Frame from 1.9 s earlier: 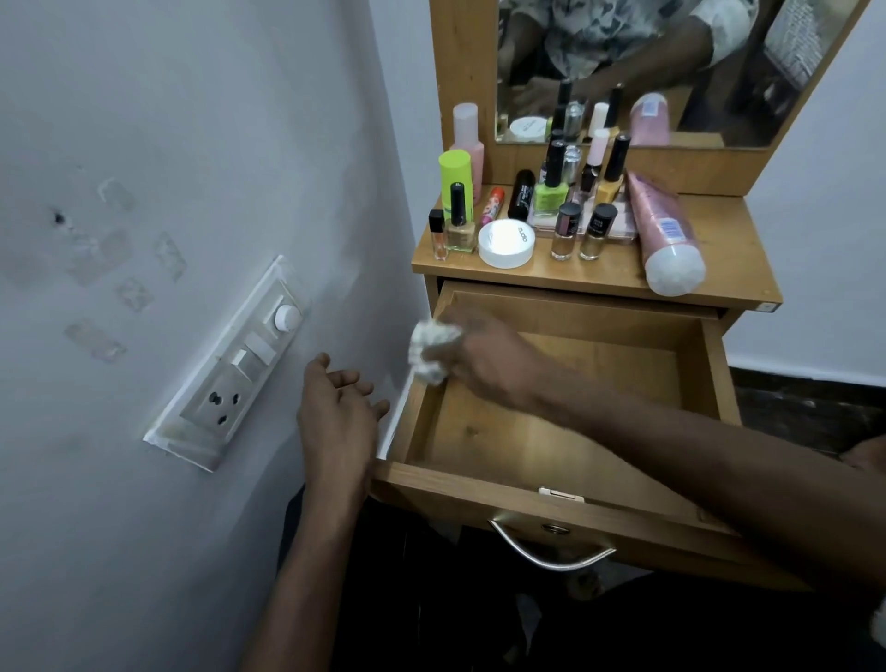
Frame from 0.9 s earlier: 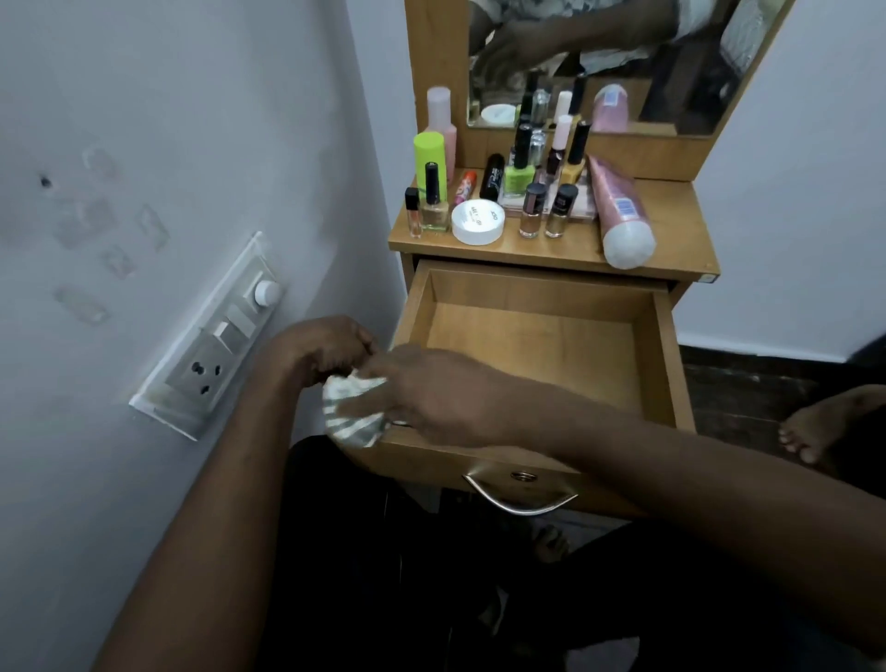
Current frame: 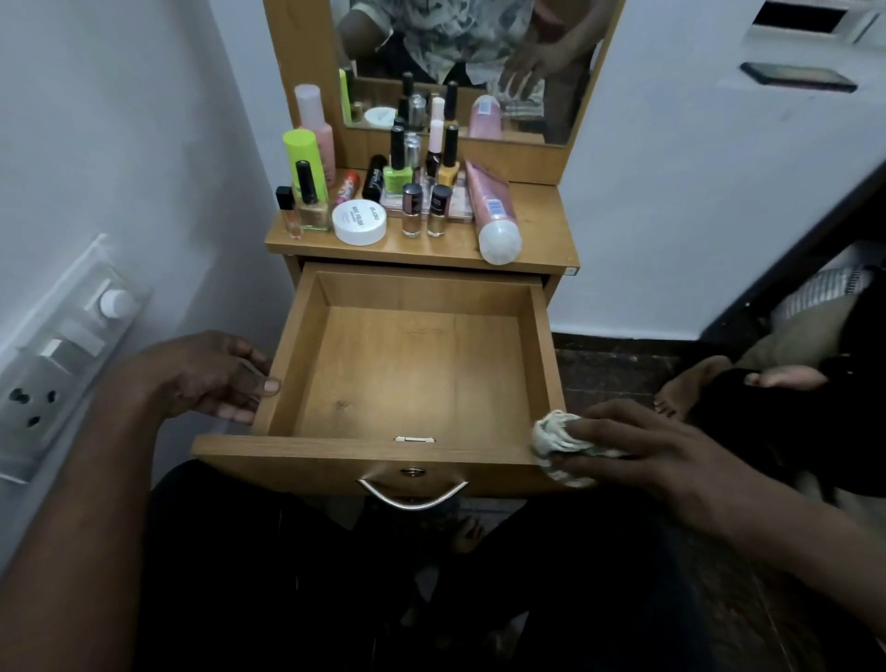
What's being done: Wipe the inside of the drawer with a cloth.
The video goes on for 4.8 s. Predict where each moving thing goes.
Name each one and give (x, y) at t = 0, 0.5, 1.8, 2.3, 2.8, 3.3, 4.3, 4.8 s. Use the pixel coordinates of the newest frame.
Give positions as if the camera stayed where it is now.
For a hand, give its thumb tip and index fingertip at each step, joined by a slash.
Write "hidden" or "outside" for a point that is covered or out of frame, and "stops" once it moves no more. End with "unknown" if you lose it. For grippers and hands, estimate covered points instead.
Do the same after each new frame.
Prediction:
green and white checked cloth: (565, 446) (389, 395) (498, 370) (474, 393) (446, 307) (393, 323) (380, 315) (401, 283)
left hand: (279, 395)/(276, 380) (289, 375)/(281, 380) (283, 371)/(280, 369) (281, 375)/(276, 374) (346, 302)/(351, 330) (366, 279)/(429, 322) (415, 304)/(418, 315) (426, 287)/(420, 287)
right hand: (602, 457)/(564, 453) (415, 398)/(379, 381) (497, 373)/(465, 387) (490, 394)/(449, 397) (477, 339)/(454, 299) (398, 354)/(427, 326) (410, 327)/(398, 310) (413, 324)/(407, 296)

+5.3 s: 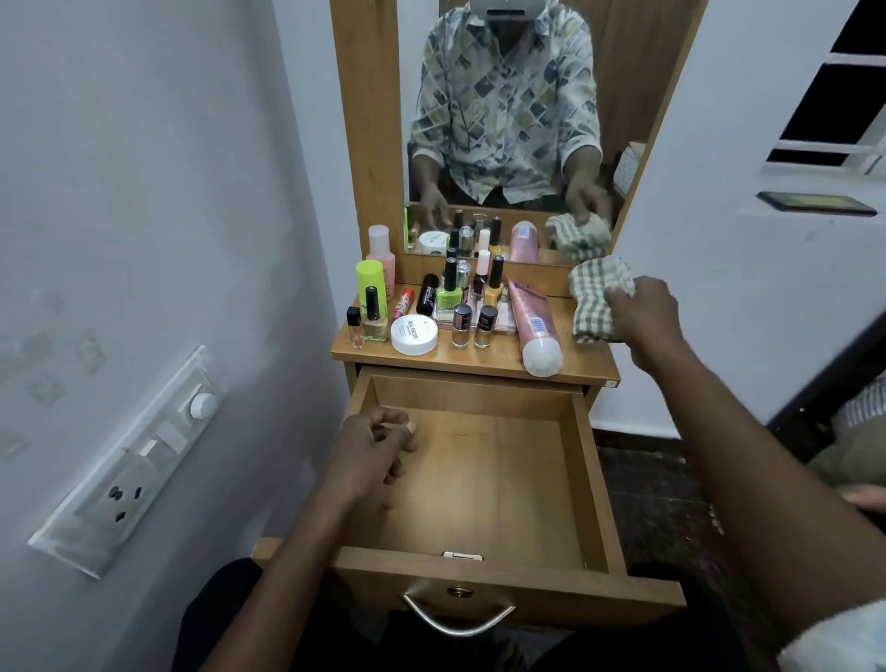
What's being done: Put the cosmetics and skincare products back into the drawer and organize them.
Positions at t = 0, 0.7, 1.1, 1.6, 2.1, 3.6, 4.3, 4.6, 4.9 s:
green and white checked cloth: (598, 296) (563, 314) (602, 324) stops
pink Vaseline lotion tube: (534, 328) (534, 328) (527, 302) (577, 364) (533, 469) (610, 512) stops
mauve nail polish with grey cap: (461, 327) (461, 327) (461, 327) (461, 327) (461, 327) (462, 322) (490, 385) (510, 408) (518, 409)
bronze nail polish with black cap: (485, 327) (485, 327) (485, 327) (485, 327) (485, 327) (485, 326) (517, 401) (523, 410) (533, 410)
left hand: (410, 422)/(409, 419) (414, 438)/(408, 428) (414, 437)/(408, 427) (502, 427)/(508, 427) (533, 481)/(523, 483) (468, 332)/(443, 309) (502, 408)/(491, 383) (513, 421)/(508, 422) (511, 414)/(514, 418)
right hand: (612, 288)/(615, 296) (577, 292)/(599, 296) (513, 337)/(547, 312) (577, 390)/(579, 388) (536, 468)/(542, 458) (484, 336)/(497, 307) (510, 418)/(521, 412) (535, 411)/(534, 419) (546, 405)/(535, 415)

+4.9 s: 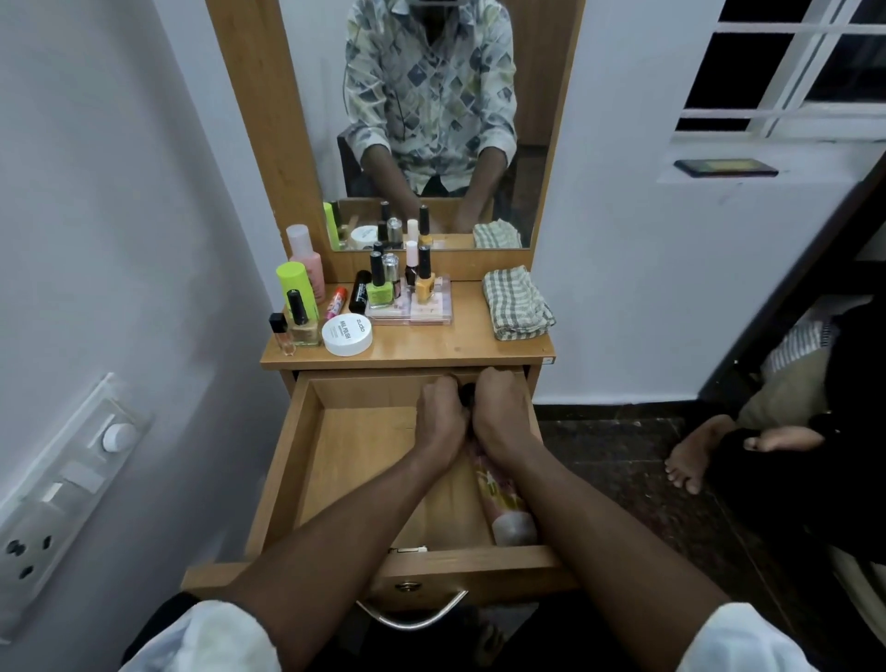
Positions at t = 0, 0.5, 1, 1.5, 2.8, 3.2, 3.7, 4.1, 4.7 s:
mauve nail polish with grey cap: (464, 396) (473, 397) (478, 396) (487, 399) stops
bronze nail polish with black cap: (473, 396) (486, 394) (504, 393) (506, 394) (501, 400) stops
green nail polish with black cap: (379, 285) (379, 285) (379, 285) (379, 285) (387, 280) (420, 409) (428, 402) (429, 401) (441, 405)
orange nail polish with black cap: (424, 281) (424, 281) (424, 281) (424, 281) (422, 275) (459, 399) (455, 396) (456, 395) (468, 395)
left hand: (457, 402)/(460, 406) (470, 403)/(464, 414) (465, 404)/(467, 411) (475, 406)/(478, 414) (393, 295)/(381, 285) (417, 425)/(413, 418) (420, 417)/(421, 410) (409, 417)/(419, 415) (417, 416)/(427, 417)
right hand: (488, 389)/(476, 401) (501, 405)/(485, 415) (482, 423)/(476, 421) (491, 423)/(485, 426) (415, 292)/(429, 280) (443, 416)/(455, 406) (461, 412)/(462, 407) (444, 428)/(445, 427) (445, 424)/(444, 428)

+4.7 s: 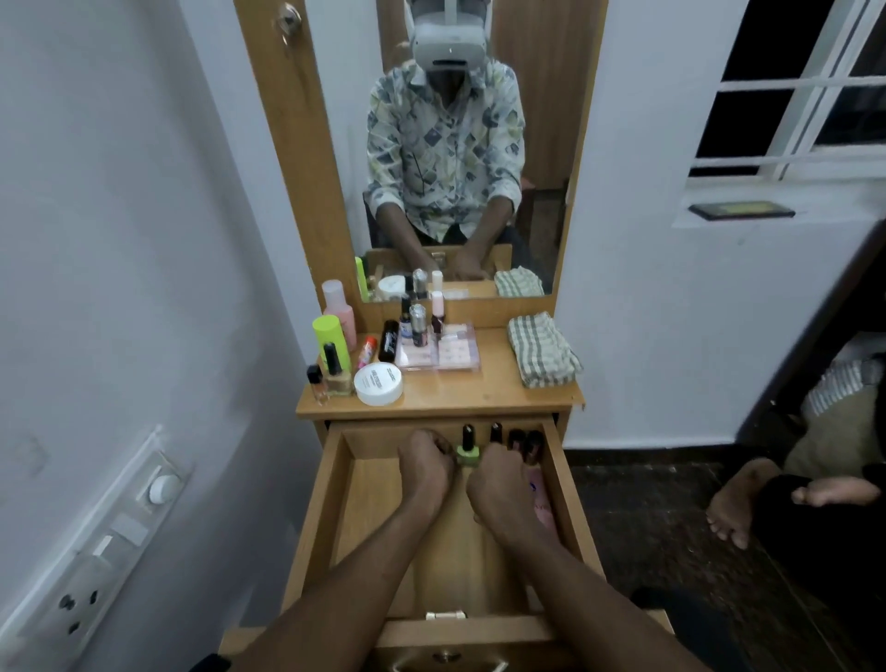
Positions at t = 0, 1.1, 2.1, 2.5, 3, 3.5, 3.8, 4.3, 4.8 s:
nail polish with silver cap: (418, 326) (423, 317) (428, 434) (407, 451) (419, 453) (428, 450) (426, 449) stops
dark nail polish with white cap: (438, 314) (434, 308) (463, 414) (476, 448) (450, 454) (445, 451) (444, 447) (443, 444) hidden
left hand: (444, 460)/(454, 460) (428, 327)/(419, 326) (417, 446)/(428, 438) (425, 469)/(419, 461) (422, 452)/(416, 459) (430, 451)/(424, 464) (429, 454)/(420, 459) (431, 457)/(424, 462) (406, 405)/(398, 416)
right hand: (473, 468)/(472, 472) (437, 328)/(430, 316) (459, 435)/(461, 429) (466, 469)/(473, 457) (443, 468)/(455, 466) (445, 469)/(451, 460) (445, 471)/(453, 459) (447, 471)/(453, 454) (437, 411)/(432, 421)

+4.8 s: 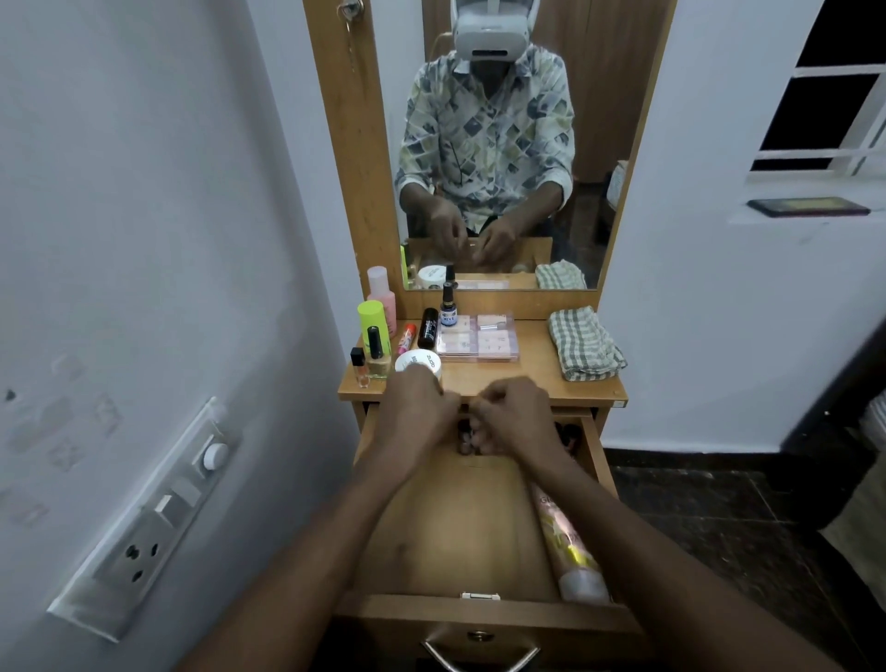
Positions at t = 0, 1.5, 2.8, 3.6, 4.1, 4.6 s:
black lipstick tube: (428, 328) (470, 331) (427, 442) (425, 431) stops
nail polish with blue and white label: (448, 308) (510, 314) (459, 457) (444, 438) stops
left hand: (448, 396)/(440, 407) (475, 347)/(469, 334) (429, 448)/(426, 440) (422, 448)/(424, 441) (414, 426)/(418, 429) (369, 383)/(334, 368)
right hand: (479, 404)/(474, 413) (502, 324)/(508, 315) (456, 478)/(464, 477) (432, 462)/(431, 454) (448, 453)/(439, 452) (399, 376)/(414, 335)

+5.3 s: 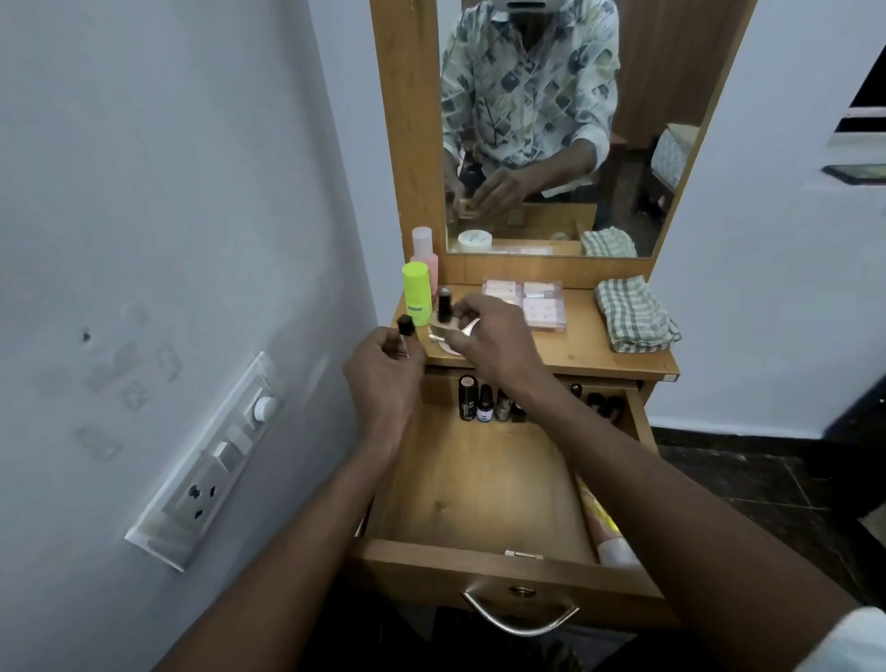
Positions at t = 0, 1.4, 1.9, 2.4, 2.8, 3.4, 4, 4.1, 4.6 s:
slim peach nail polish with black cap: (406, 335) (528, 421) stops
square clear nail polish with black cap: (443, 319) (550, 423) (552, 421) (547, 427) stops
neon green bottle: (417, 292) (417, 292) (417, 292) (417, 292) (417, 289) (413, 289) (448, 398) stops
pink bottle with pale cap: (425, 259) (425, 259) (425, 259) (425, 259) (426, 259) (431, 253) (529, 364) (537, 400) (511, 424)
left hand: (416, 342)/(418, 357) (515, 429)/(518, 430) (518, 428)/(520, 427) (429, 311)/(391, 306) (427, 306)/(402, 297) (428, 302)/(405, 298) (460, 409)/(454, 396) (448, 407)/(446, 397) (438, 401)/(435, 394)
right hand: (448, 340)/(454, 329) (569, 423)/(561, 431) (568, 422)/(563, 425) (506, 327)/(501, 327) (435, 266)/(443, 261) (430, 264)/(437, 246) (522, 384)/(528, 364) (531, 413)/(536, 398) (511, 440)/(510, 425)

